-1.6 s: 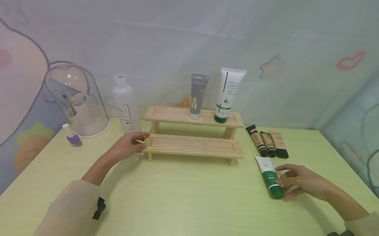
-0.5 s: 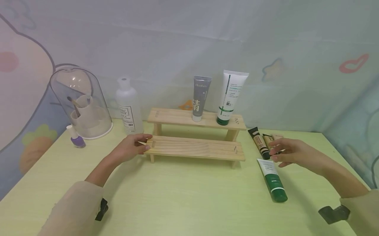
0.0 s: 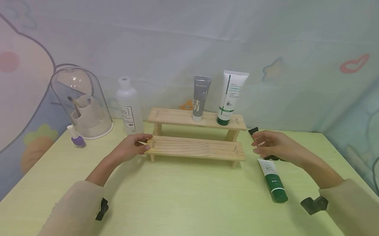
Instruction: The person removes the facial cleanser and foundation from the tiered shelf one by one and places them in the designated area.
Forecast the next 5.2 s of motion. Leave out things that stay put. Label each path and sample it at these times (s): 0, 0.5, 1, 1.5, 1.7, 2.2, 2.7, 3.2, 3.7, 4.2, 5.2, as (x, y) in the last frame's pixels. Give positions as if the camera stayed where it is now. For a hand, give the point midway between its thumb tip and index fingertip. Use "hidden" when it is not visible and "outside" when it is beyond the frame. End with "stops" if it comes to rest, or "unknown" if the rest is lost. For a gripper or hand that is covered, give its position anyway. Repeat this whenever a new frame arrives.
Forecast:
gray tube with white cap: (200, 99) (200, 99) (200, 99) (200, 99) (200, 99) (200, 98) (200, 98) (201, 102) (205, 108) (216, 124) (266, 154)
right hand: (247, 142) (228, 136) (209, 122) (200, 112) (200, 110) (198, 106) (198, 103) (199, 107) (203, 113) (215, 127) (263, 154)

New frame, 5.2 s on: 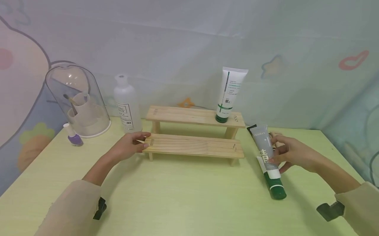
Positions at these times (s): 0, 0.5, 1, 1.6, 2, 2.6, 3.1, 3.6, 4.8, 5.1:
gray tube with white cap: (265, 151) (286, 169) (288, 178) (287, 180) (291, 181) (291, 185) stops
right hand: (261, 151) (279, 167) (281, 175) (281, 176) (286, 175) (288, 172) (292, 155) (278, 146) (231, 111) (225, 107)

